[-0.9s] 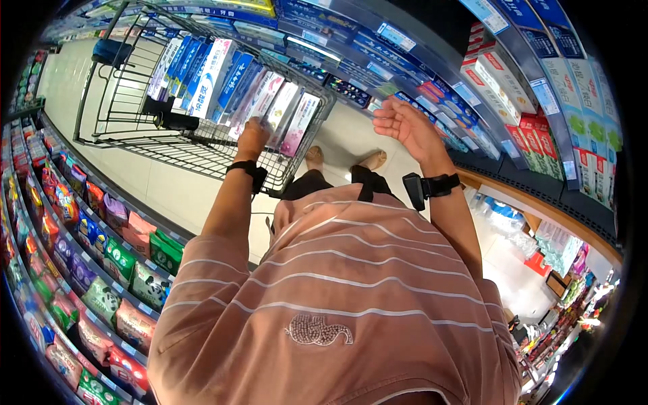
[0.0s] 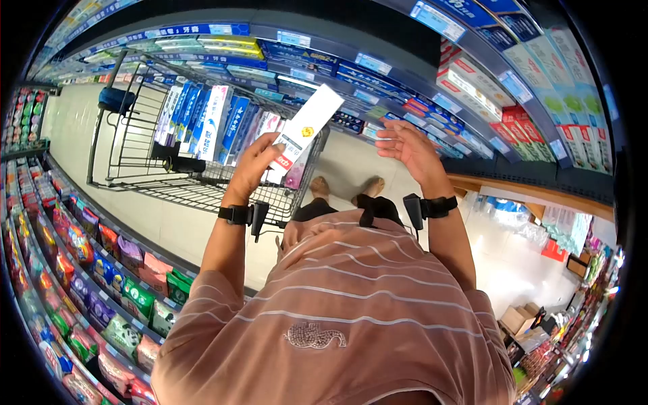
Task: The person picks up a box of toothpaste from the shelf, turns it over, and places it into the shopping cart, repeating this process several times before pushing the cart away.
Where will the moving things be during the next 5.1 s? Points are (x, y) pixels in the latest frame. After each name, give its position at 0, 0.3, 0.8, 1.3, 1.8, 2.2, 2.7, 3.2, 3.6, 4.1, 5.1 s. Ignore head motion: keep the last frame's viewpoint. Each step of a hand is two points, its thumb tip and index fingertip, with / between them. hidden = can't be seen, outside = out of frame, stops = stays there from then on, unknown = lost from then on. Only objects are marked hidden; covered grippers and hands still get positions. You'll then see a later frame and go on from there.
white toothpaste box with red logo and yellow emblem: (305, 129) (369, 133) (447, 151) (483, 166) (494, 148) (499, 154) (497, 166) (493, 173) (504, 160) (498, 158) (493, 105)
left hand: (280, 147)/(284, 142) (338, 146)/(343, 135) (405, 153)/(408, 126) (461, 174)/(446, 117) (472, 102)/(457, 96) (491, 107)/(474, 116) (499, 128)/(475, 133) (518, 126)/(488, 127) (500, 149)/(483, 136) (470, 165)/(463, 149) (466, 91)/(466, 67)
right hand: (400, 126)/(388, 124) (426, 120)/(406, 112) (484, 162)/(472, 141) (508, 174)/(495, 153) (517, 166)/(498, 156) (517, 172)/(494, 168) (512, 181)/(482, 181) (490, 187)/(471, 169) (504, 172)/(495, 148) (499, 165)/(491, 147) (499, 127)/(496, 120)

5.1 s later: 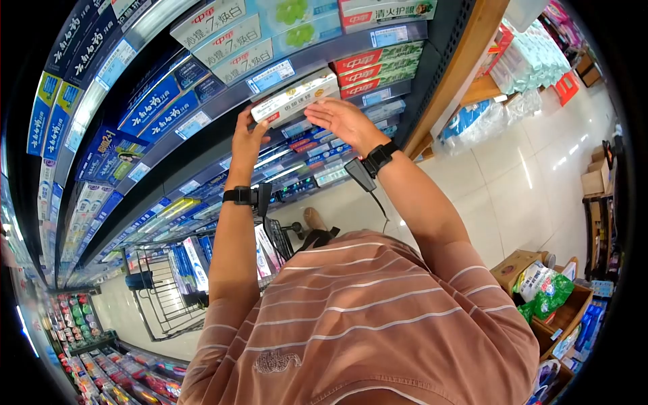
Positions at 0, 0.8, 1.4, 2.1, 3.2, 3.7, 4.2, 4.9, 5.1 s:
white toothpaste box with red logo and yellow emblem: (295, 100) (297, 90) (299, 89) (292, 86) stops
left hand: (266, 122)/(255, 105) (268, 104)/(259, 96) (257, 92)/(255, 94) (233, 189)/(231, 185) (267, 251)/(266, 252) (218, 260)/(212, 261) (207, 267)/(197, 271) (259, 262)/(248, 262) (258, 261)/(245, 261)
right hand: (322, 103)/(317, 101) (330, 97)/(325, 94) (336, 95)/(331, 92) (350, 135)/(342, 139) (320, 164)/(316, 170) (300, 172)/(297, 178) (290, 178)/(289, 184) stops

